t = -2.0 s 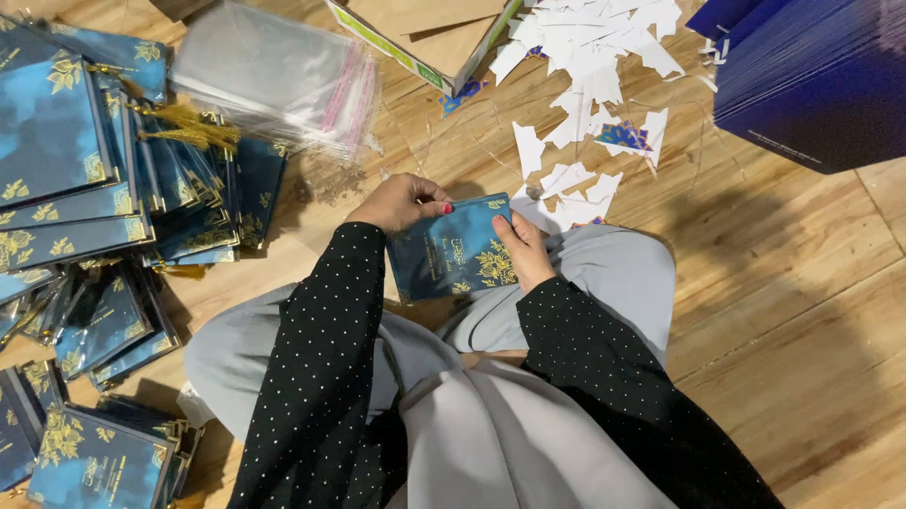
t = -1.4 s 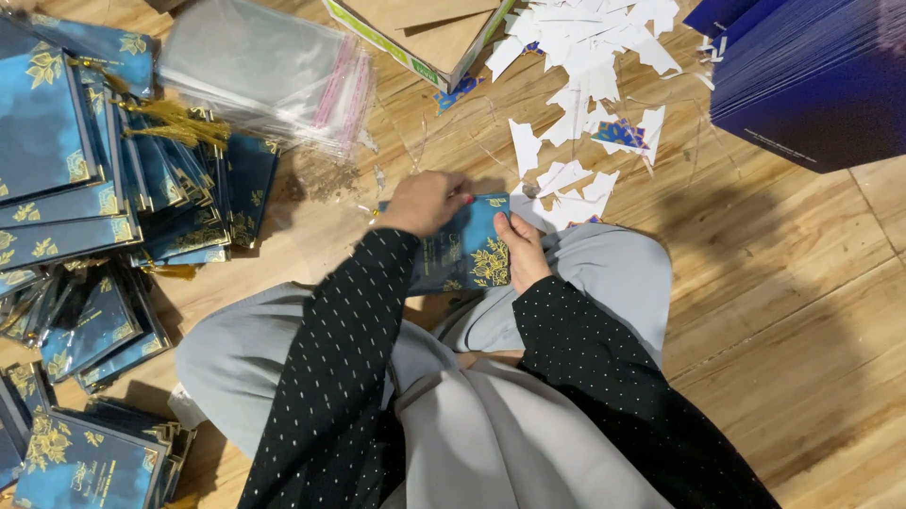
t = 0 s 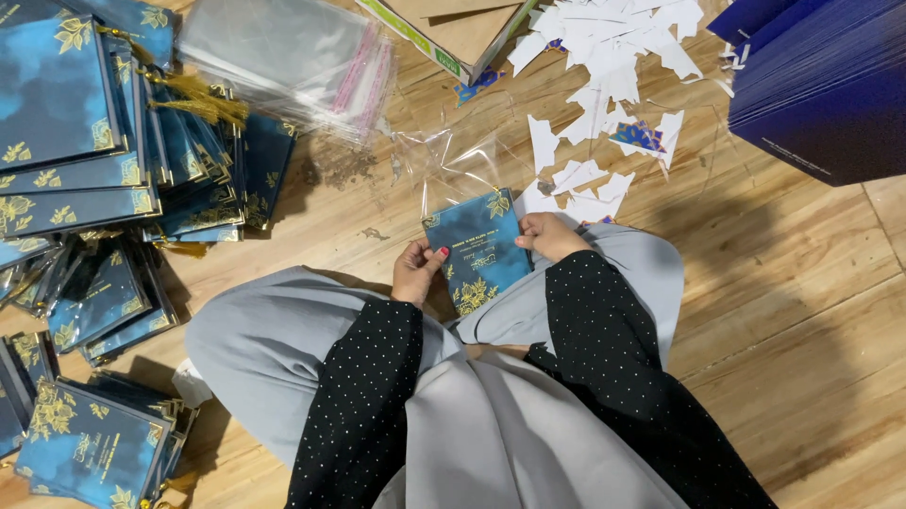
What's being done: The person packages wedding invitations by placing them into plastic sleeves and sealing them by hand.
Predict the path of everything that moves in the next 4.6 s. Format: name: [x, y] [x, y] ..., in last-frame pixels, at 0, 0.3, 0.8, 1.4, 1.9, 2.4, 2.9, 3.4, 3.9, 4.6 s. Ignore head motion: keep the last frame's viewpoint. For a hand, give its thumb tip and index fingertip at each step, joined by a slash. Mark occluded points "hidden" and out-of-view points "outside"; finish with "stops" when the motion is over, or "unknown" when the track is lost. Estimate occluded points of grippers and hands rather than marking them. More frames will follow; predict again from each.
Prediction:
blue invitation booklet with gold flowers: [477, 250] [482, 247] [477, 206] [472, 199] [469, 193] [465, 213] [464, 245] [467, 231] [417, 121] [418, 155]
clear plastic sleeve: [456, 177] [466, 174] [473, 170] [471, 171] [466, 169] [465, 214] [464, 245] [467, 231] [412, 107] [428, 181]
left hand: [446, 250]/[438, 242] [446, 237]/[441, 223] [439, 218]/[428, 202] [435, 236]/[428, 226] [437, 216]/[404, 186] [423, 234]/[419, 204] [420, 225]/[420, 216] [418, 232]/[415, 228] [350, 73]/[342, 64] [385, 223]/[375, 227]
right hand: [511, 243]/[516, 236] [500, 232]/[503, 209] [497, 214]/[505, 194] [495, 228]/[506, 215] [505, 204]/[531, 170] [502, 218]/[501, 192] [508, 210]/[503, 208] [530, 210]/[532, 208] [470, 58]/[476, 61] [492, 217]/[494, 205]

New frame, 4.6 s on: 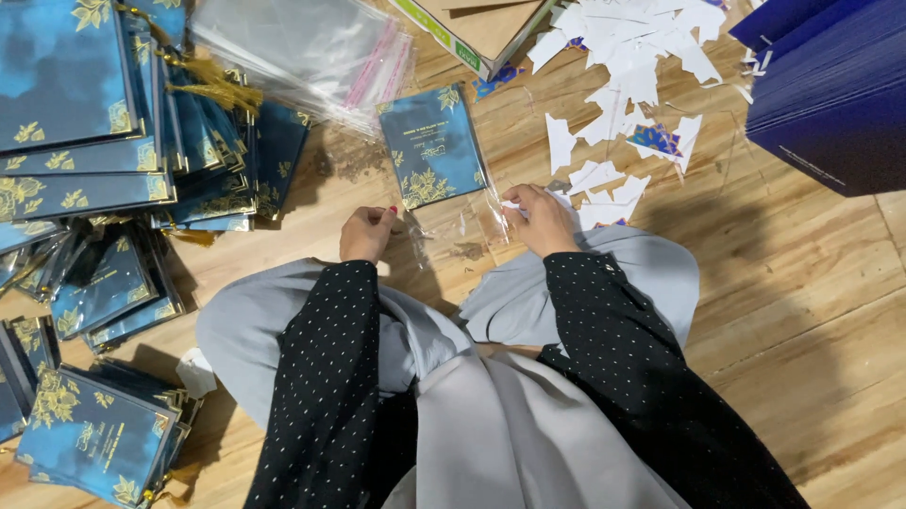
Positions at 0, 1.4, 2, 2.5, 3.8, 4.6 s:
blue invitation booklet with gold flowers: [432, 146] [431, 138] [431, 138] [431, 138] [503, 255] [494, 252]
clear plastic sleeve: [440, 173] [438, 164] [434, 167] [431, 168] [503, 248] [491, 241]
left hand: [394, 214]/[383, 217] [428, 244]/[426, 247] [427, 245]/[428, 244] [416, 237]/[420, 240] [468, 250]/[462, 220] [442, 212]/[447, 214]
right hand: [506, 213]/[508, 201] [425, 259]/[433, 256] [423, 258]/[428, 255] [791, 183]/[784, 171] [549, 200]/[541, 186] [543, 160]/[531, 170]

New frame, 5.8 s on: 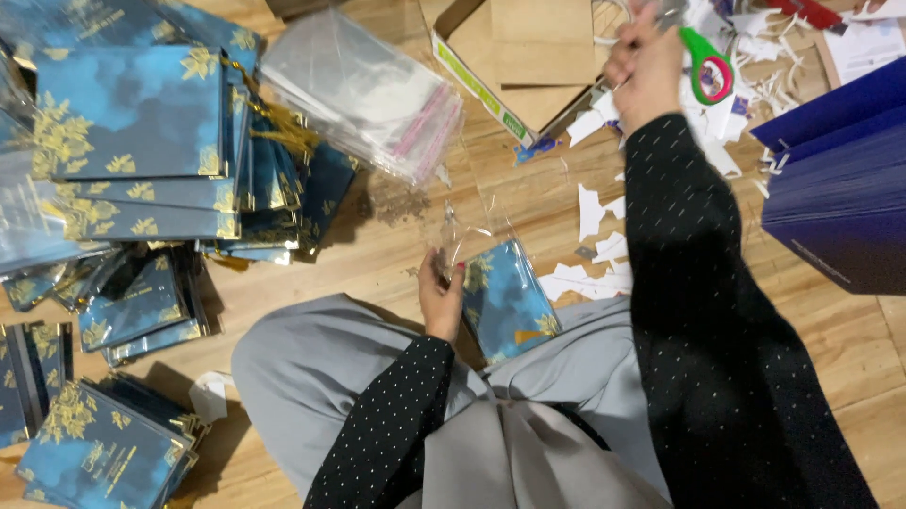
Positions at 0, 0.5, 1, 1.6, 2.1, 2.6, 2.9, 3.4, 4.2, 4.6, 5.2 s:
blue invitation booklet with gold flowers: [505, 297] [504, 292] [487, 291] [496, 301] [528, 332] [533, 332] [539, 332] [532, 329] [533, 320] stops
clear plastic sleeve: [495, 276] [497, 273] [477, 275] [483, 283] [530, 327] [537, 328] [544, 330] [537, 329] [536, 316] stops
green and pink scissors: [699, 57] [280, 332] outside outside outside hidden hidden hidden hidden hidden hidden
left hand: [458, 269]/[434, 249] [311, 336]/[293, 310] unknown
right hand: [639, 20]/[640, 9] [359, 357]/[357, 324] [511, 251]/[519, 244] [513, 230]/[510, 227] [586, 273]/[576, 273] [593, 290]/[583, 294] [595, 297]/[595, 303] [581, 296]/[588, 304] [594, 277]/[592, 281] [597, 268]/[589, 266] [567, 278]/[570, 275]

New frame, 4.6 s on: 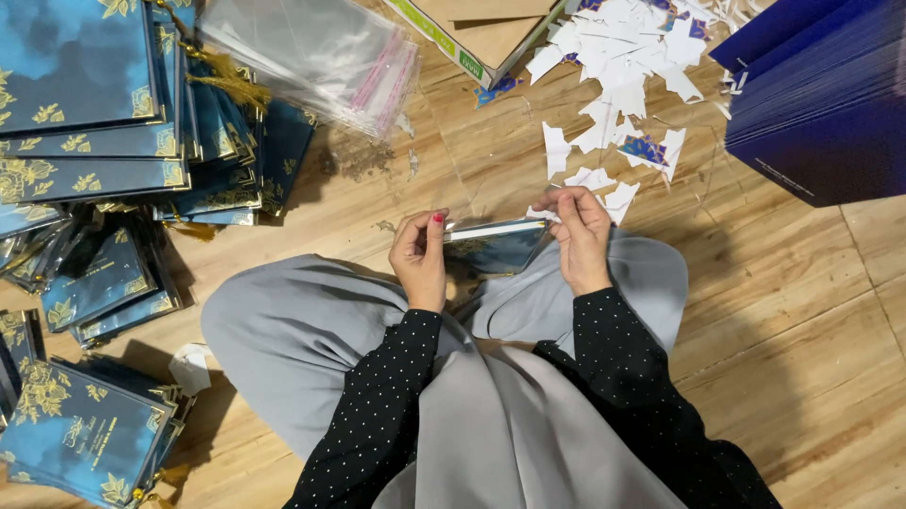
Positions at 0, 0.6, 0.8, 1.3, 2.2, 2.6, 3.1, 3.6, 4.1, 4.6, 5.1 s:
blue invitation booklet with gold flowers: [494, 246] [495, 249] [494, 249] [494, 251] [495, 258] [495, 277] [495, 266] [495, 269] [475, 248] [453, 199] [279, 216]
clear plastic sleeve: [494, 238] [496, 239] [494, 237] [494, 239] [495, 248] [492, 266] [495, 266] [495, 269] [475, 248] [453, 199] [266, 216]
left hand: [439, 215]/[441, 211] [448, 227]/[440, 222] [441, 225]/[438, 232] [431, 219]/[435, 228] [436, 230]/[438, 236] [432, 263]/[421, 246] [435, 273]/[452, 260] [443, 295]/[443, 282] [435, 248]/[424, 241] [446, 218]/[445, 227] [242, 274]/[257, 282]
right hand: [560, 196]/[553, 196] [532, 209]/[535, 207] [539, 206]/[542, 215] [544, 202]/[542, 211] [540, 213]/[542, 204] [541, 242]/[548, 217] [544, 247]/[539, 233] [545, 246]/[533, 242] [504, 256]/[513, 230] [454, 221]/[458, 222] [470, 250]/[480, 223]

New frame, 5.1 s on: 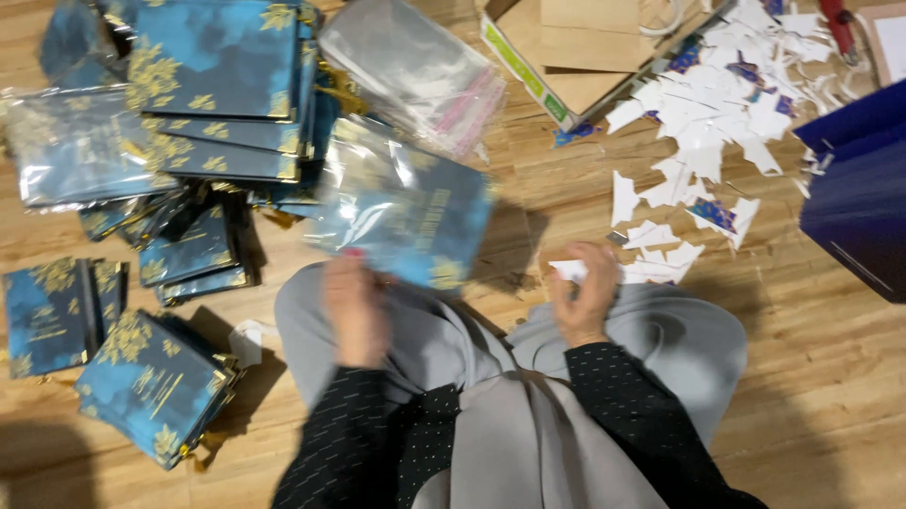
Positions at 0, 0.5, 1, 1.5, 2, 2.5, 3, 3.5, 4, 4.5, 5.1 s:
blue invitation booklet with gold flowers: [408, 206] [103, 181] [99, 135] [109, 136] stops
clear plastic sleeve: [396, 204] [98, 185] [94, 137] [108, 139] stops
blue invitation booklet with gold flowers: [215, 59] [215, 59] [215, 59] [255, 46] [209, 46] [536, 155] [544, 240] [531, 275] [517, 279] [575, 227] [545, 221]
left hand: [346, 250]/[355, 260] [82, 227]/[71, 223] [96, 168]/[89, 191] [218, 71]/[192, 80] [123, 51]/[107, 57] [501, 200]/[489, 200] [508, 241]/[486, 231] [529, 255]/[525, 248] [504, 203]/[517, 213] [467, 196]/[469, 197] [431, 186]/[439, 174]
right hand: [553, 272]/[569, 249] [576, 266]/[584, 243] [567, 269]/[569, 250] [618, 244]/[613, 229] [789, 209]/[754, 226] [601, 229]/[589, 213] [562, 255]/[567, 234] [550, 258]/[561, 236] [536, 261]/[544, 243] [606, 253]/[608, 250] [562, 258]/[564, 271]

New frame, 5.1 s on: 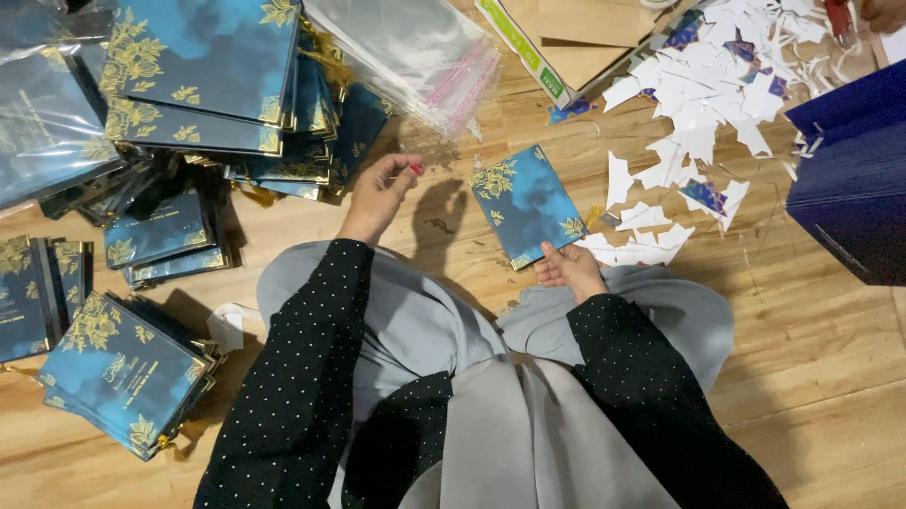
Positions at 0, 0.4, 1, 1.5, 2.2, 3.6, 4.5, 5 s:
blue invitation booklet with gold flowers: [528, 206] [503, 198] stops
clear plastic sleeve: hidden hidden hidden hidden [373, 28] [433, 124] [434, 200] [429, 194]
left hand: [413, 173]/[420, 160] [394, 188]/[397, 177] [409, 181]/[408, 169] [413, 201]/[412, 191] [396, 155]/[399, 160] [414, 164]/[402, 156] [286, 162]/[307, 148] [435, 246]/[439, 202]
right hand: [546, 244]/[548, 257] [542, 197]/[534, 212] [459, 132]/[462, 117] [405, 77]/[405, 49] [422, 63]/[423, 57] [444, 175]/[443, 179] [451, 245]/[451, 256] [500, 233]/[495, 211]

